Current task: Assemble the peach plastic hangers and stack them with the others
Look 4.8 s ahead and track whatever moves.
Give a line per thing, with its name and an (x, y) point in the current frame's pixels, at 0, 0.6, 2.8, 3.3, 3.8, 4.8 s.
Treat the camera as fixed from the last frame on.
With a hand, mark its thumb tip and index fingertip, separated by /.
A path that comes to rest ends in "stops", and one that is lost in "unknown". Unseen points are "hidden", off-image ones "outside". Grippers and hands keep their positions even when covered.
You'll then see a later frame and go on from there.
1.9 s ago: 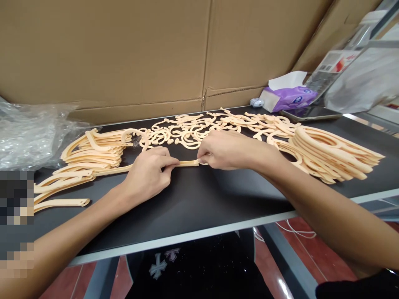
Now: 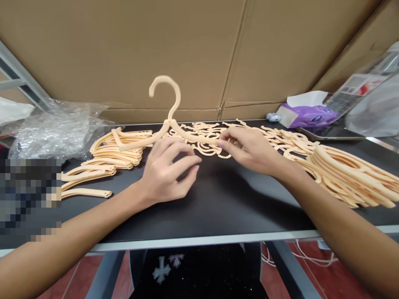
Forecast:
peach plastic folding hanger: (170, 126) (169, 124) (121, 88) (190, 143) (202, 176) (181, 162)
left hand: (192, 166)/(199, 162) (170, 118)/(186, 125) (114, 79)/(126, 67) (198, 150)/(197, 140) (195, 179)/(218, 177) (191, 166)/(190, 163)
right hand: (219, 143)/(222, 147) (219, 142)/(218, 147) (257, 123)/(249, 124) (258, 122)/(248, 121) (263, 116)/(251, 116) (240, 127)/(234, 125)

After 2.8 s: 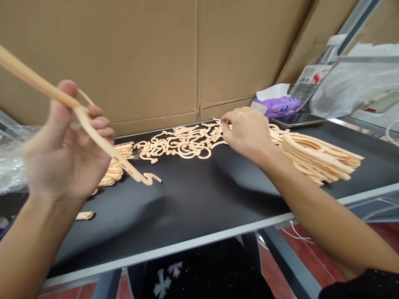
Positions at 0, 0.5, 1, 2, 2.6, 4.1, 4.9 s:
peach plastic folding hanger: (81, 112) (164, 152) (180, 181) (162, 170) (157, 171) (153, 180) (153, 182)
left hand: (73, 104)/(80, 93) (171, 158)/(171, 148) (174, 186)/(196, 180) (172, 173)/(172, 170) (169, 172)/(166, 169) (174, 178)/(178, 179) (175, 180)/(182, 180)
right hand: (227, 123)/(222, 124) (227, 122)/(220, 122) (230, 116)/(222, 116) (212, 129)/(206, 127) (198, 160)/(195, 162) (204, 147)/(199, 155) (193, 153)/(194, 159)

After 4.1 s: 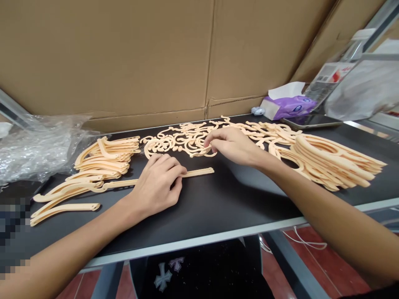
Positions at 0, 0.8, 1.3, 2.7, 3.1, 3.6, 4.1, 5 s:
peach plastic folding hanger: (159, 175) (159, 177) (158, 178) (155, 179) stops
small curved peach hanger end piece: (209, 149) (206, 150) (209, 168) (218, 172) (217, 175) (217, 175) (214, 177) (218, 177)
left hand: (181, 174)/(185, 176) (182, 177)/(188, 176) (189, 177)/(185, 181) (189, 177)/(184, 182) (188, 178)/(185, 181) (186, 179)/(184, 183) stops
right hand: (213, 144)/(208, 152) (202, 149)/(202, 156) (207, 167)/(215, 175) (217, 171)/(224, 177) (217, 172)/(226, 178) (212, 174)/(224, 181) (207, 176)/(220, 183) (211, 177)/(223, 184)

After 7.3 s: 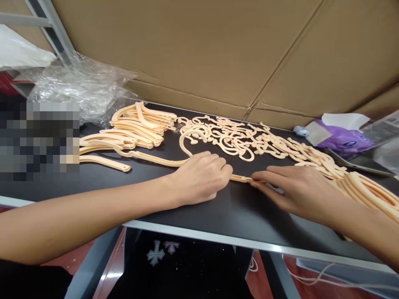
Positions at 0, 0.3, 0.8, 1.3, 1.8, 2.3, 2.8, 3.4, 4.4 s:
peach plastic folding hanger: (188, 163) (191, 163) (190, 161) (193, 162) (237, 111) (249, 101) (228, 115) (232, 115) (246, 112)
small curved peach hanger end piece: (256, 180) (278, 170) (233, 161) (240, 159) (286, 124) (293, 118) (255, 128) (260, 141) (270, 135)
left hand: (223, 174)/(217, 178) (223, 174)/(217, 179) (222, 173)/(220, 176) (224, 174)/(223, 176) (234, 176)/(233, 176) (211, 101)/(198, 96) (201, 107)/(191, 97) (200, 112)/(184, 98) (211, 108)/(202, 103)
right hand: (256, 184)/(254, 184) (281, 171)/(278, 160) (242, 171)/(238, 174) (241, 174)/(245, 184) (265, 152)/(268, 166) (274, 146)/(269, 156) (268, 145)/(260, 129) (269, 142)/(262, 135) (278, 137)/(272, 131)

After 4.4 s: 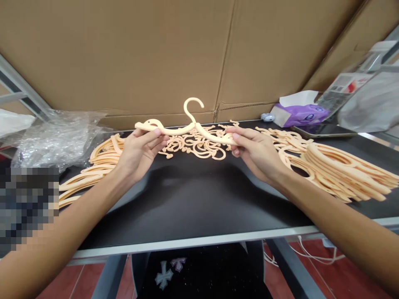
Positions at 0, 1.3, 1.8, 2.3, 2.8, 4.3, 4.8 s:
peach plastic folding hanger: (195, 125) (197, 175) (200, 182) (302, 172) (305, 175) (297, 173) (297, 173)
peach plastic hanger arm: (70, 199) (70, 199) (70, 199) (70, 199) (70, 199) (92, 199) (171, 180)
left hand: (164, 131)/(157, 128) (202, 195)/(201, 166) (199, 197)/(203, 159) (201, 180)/(201, 162) (202, 181)/(202, 164) (113, 204)/(127, 199) (190, 178)/(190, 177)
right hand: (229, 137)/(225, 133) (208, 174)/(205, 168) (209, 199)/(200, 175) (304, 185)/(315, 169) (314, 180)/(321, 181) unknown

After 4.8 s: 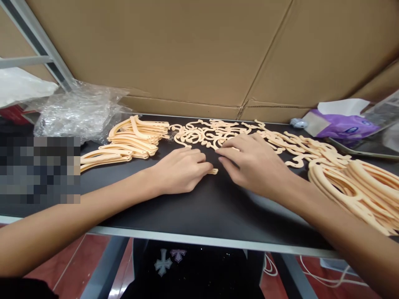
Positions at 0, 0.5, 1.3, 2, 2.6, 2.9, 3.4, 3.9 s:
peach plastic hanger arm: (190, 172) (189, 171) (186, 172) (223, 152) (244, 154) (242, 155) (243, 157) (241, 162)
peach plastic hanger hook: hidden hidden (201, 120) (193, 144) (200, 147) (196, 147) (195, 162) (196, 171)
left hand: (210, 173)/(207, 172) (201, 172)/(201, 167) (192, 136)/(189, 137) (201, 156)/(196, 158) (211, 160)/(204, 160) (209, 161)/(202, 160) (206, 166)/(205, 168) (202, 168)/(205, 173)
right hand: (226, 162)/(219, 163) (229, 151)/(225, 156) (219, 163)/(212, 154) (229, 146)/(226, 151) (218, 160)/(216, 162) (222, 163)/(218, 163) (222, 164)/(218, 162) (223, 163)/(215, 165)

